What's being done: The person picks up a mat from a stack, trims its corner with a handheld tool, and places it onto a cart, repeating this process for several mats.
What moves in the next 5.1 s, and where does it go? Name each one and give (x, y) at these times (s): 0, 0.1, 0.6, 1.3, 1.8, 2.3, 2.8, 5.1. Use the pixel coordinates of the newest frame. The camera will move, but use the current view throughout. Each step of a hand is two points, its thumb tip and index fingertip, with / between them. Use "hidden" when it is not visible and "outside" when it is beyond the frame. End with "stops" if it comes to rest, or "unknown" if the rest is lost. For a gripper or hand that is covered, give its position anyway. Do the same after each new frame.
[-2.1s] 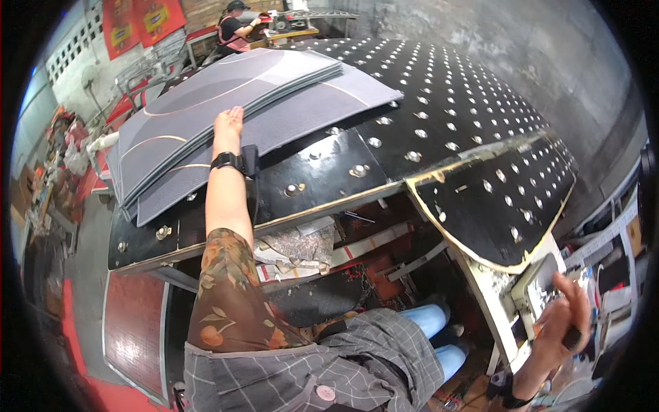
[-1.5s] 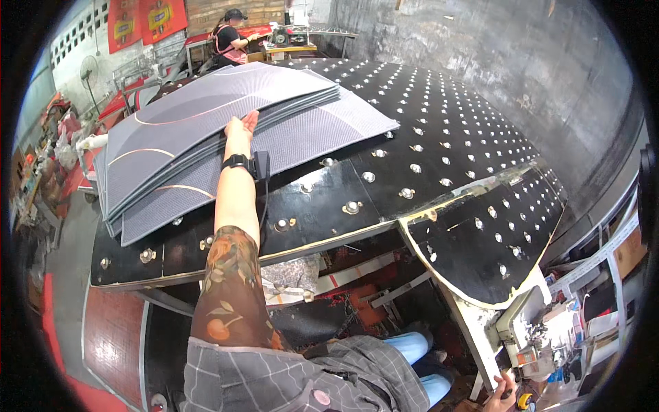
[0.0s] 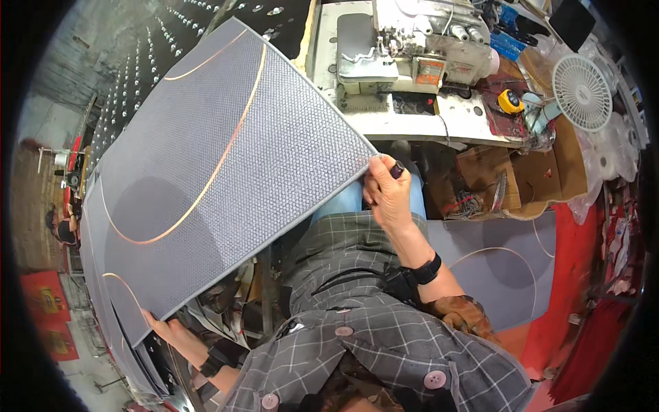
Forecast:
gray mat with gold curved lines: (196, 175) (198, 174) (194, 173) (199, 155) (195, 154) (203, 153) (190, 170) (134, 263)
small black lighter-like tool: (396, 171) (405, 171) (404, 166) (385, 184) (375, 168) (372, 166) (402, 184) (289, 277)
left hand: (147, 312)/(149, 301) (157, 316)/(160, 296) (357, 171)/(365, 152) (353, 160)/(357, 148) (355, 159)/(364, 152) (358, 160)/(366, 152) (360, 155)/(362, 134) (237, 130)/(236, 104)
right hand: (375, 158)/(374, 171) (386, 157)/(378, 164) (381, 156)/(378, 158) (389, 152)/(371, 161) (384, 145)/(369, 178) (382, 146)/(369, 176) (405, 159)/(394, 173) (275, 288)/(285, 287)

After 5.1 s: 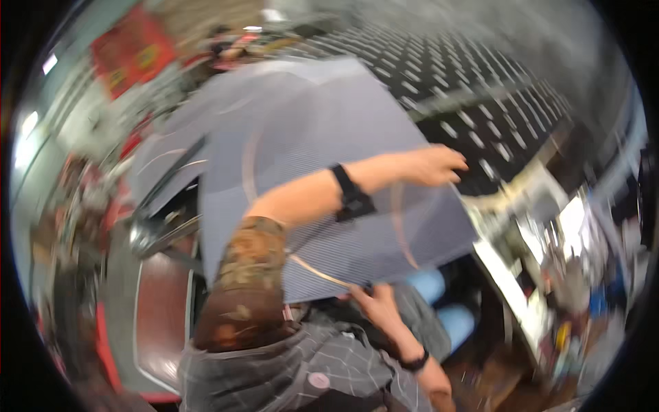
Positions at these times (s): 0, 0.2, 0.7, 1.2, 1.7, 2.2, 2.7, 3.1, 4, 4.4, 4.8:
gray mat with gold curved lines: (299, 149) (351, 160) (378, 158) (376, 158) (380, 159) (378, 158) (392, 162) (408, 166) (390, 159) (349, 152) (324, 153)
small black lighter-like tool: (369, 289) (424, 285) (475, 267) (475, 267) (480, 268) (477, 262) (461, 271) (465, 258) (460, 281) (486, 270) (458, 199)
left hand: (459, 188)/(470, 174) (466, 228)/(476, 223) (463, 246)/(466, 242) (461, 246)/(465, 242) (462, 245)/(466, 238) (460, 245)/(463, 238) (465, 243)/(472, 239) (463, 238)/(470, 240) (464, 245)/(465, 236) (386, 161)/(395, 145) (208, 236)/(202, 231)
right hand: (354, 284)/(355, 290) (411, 274)/(406, 277) (468, 253)/(471, 252) (466, 253)/(470, 254) (472, 254)/(473, 255) (467, 254)/(471, 253) (479, 258)/(460, 261) (482, 250)/(457, 263) (475, 267)/(457, 276) (481, 261)/(478, 255) (448, 202)/(458, 206)

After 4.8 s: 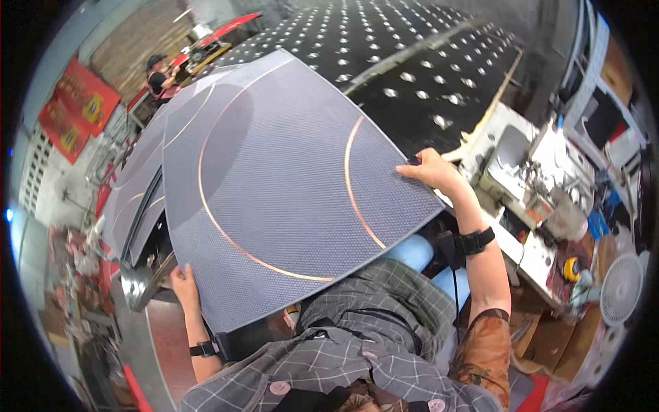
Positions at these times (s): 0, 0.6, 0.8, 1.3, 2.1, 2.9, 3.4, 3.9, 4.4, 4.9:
gray mat with gold curved lines: (263, 154) (356, 137) (323, 121) (321, 151) (301, 174) (343, 170) (333, 146) (344, 132) (372, 126) (384, 134)
small black lighter-like tool: (415, 161) (331, 218) (280, 252) (354, 249) (449, 238) (422, 318) (495, 214) (503, 196) (501, 207) (481, 219)
left hand: (187, 267)/(181, 264) (185, 164)/(207, 150) (203, 208)/(222, 190) (140, 170)/(147, 157) (315, 245)/(322, 242) (212, 177)/(221, 169) (196, 174)/(196, 169) (441, 175)/(455, 161) (473, 213)/(475, 200) (474, 200)/(479, 193)
right hand: (403, 167)/(417, 167) (526, 220)/(516, 218) (265, 258)/(270, 254) (439, 221)/(432, 221) (436, 227)/(422, 229) (396, 315)/(393, 308) (488, 201)/(481, 195) (493, 177)/(489, 177) (493, 195)/(485, 206) (497, 206)/(475, 208)

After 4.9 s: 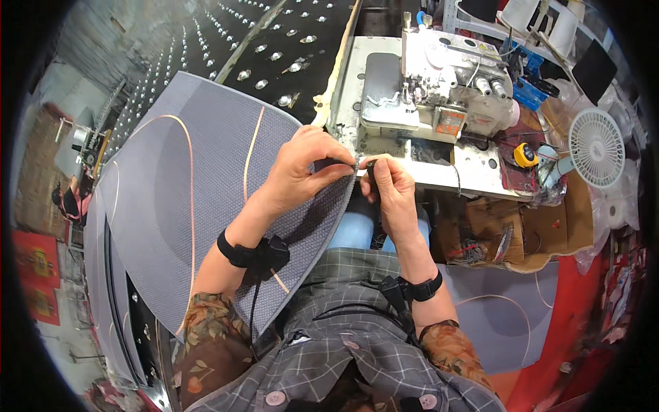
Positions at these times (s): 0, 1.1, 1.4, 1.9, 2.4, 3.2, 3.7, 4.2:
gray mat with gold curved lines: (194, 185) (181, 196) (179, 195) (179, 195) (180, 196) (187, 191) (191, 195) (192, 195)
small black lighter-like tool: (373, 181) (322, 181) (348, 168) (371, 167) (370, 177) (353, 179) (350, 175) (349, 173)
left hand: (348, 170)/(348, 161) (306, 186)/(300, 174) (310, 180)/(305, 169) (333, 174)/(327, 158) (341, 174)/(338, 156) (331, 172)/(331, 161) (325, 170)/(325, 162) (325, 170)/(325, 164)
right hand: (384, 157)/(360, 173) (333, 160)/(323, 180) (335, 168)/(332, 165) (353, 170)/(355, 154) (372, 169)/(363, 157) (371, 149)/(346, 178) (360, 153)/(346, 166) (358, 152)/(344, 163)

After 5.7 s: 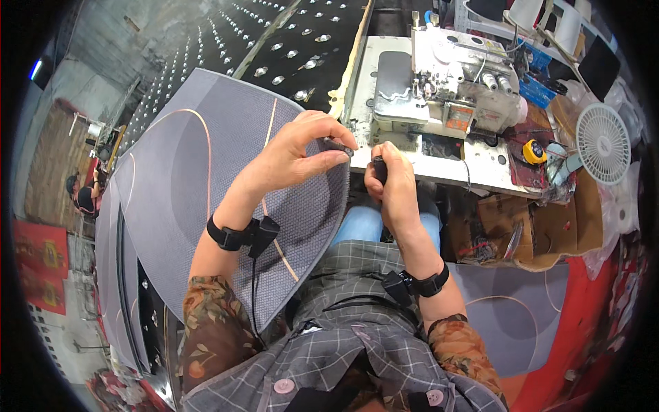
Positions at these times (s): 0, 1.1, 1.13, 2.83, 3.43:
gray mat with gold curved lines: (202, 177) (210, 181) (209, 182) hidden (523, 351)
small black lighter-like tool: (379, 170) (345, 256) (335, 265) outside (471, 356)
left hand: (344, 157)/(346, 146) (396, 157)/(382, 156) (396, 157)/(381, 153) unknown
right hand: (386, 146)/(373, 161) (328, 259)/(324, 252) (318, 273)/(316, 265) outside (476, 364)/(476, 362)

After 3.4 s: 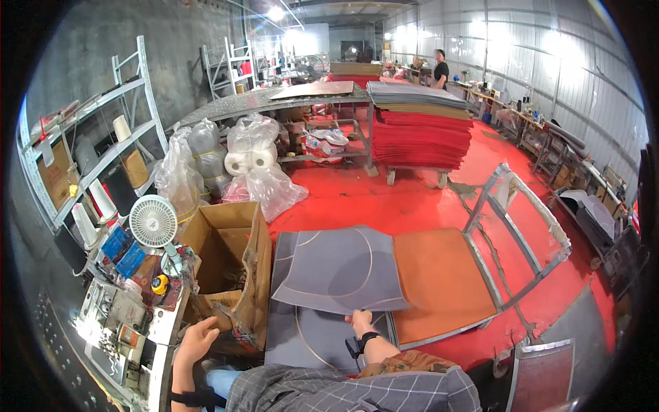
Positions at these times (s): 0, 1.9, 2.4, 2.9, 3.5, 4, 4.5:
gray mat with gold curved lines: (338, 268) (334, 265) (333, 265) (333, 265) (332, 265) (326, 273) (310, 276)
small black lighter-like tool: (349, 318) (339, 308) (338, 309) hidden hidden (347, 313) hidden
left hand: (216, 333)/(214, 319) (191, 340)/(193, 329) (191, 343)/(193, 332) (191, 349)/(193, 337) (192, 349)/(194, 339) (189, 358)/(190, 347) (195, 362)/(196, 352)
right hand: (356, 311)/(355, 311) (344, 304)/(342, 304) (343, 305)/(341, 305) (345, 304)/(343, 302) (346, 298)/(344, 297) (346, 294)/(346, 296) (332, 308)/(332, 309)

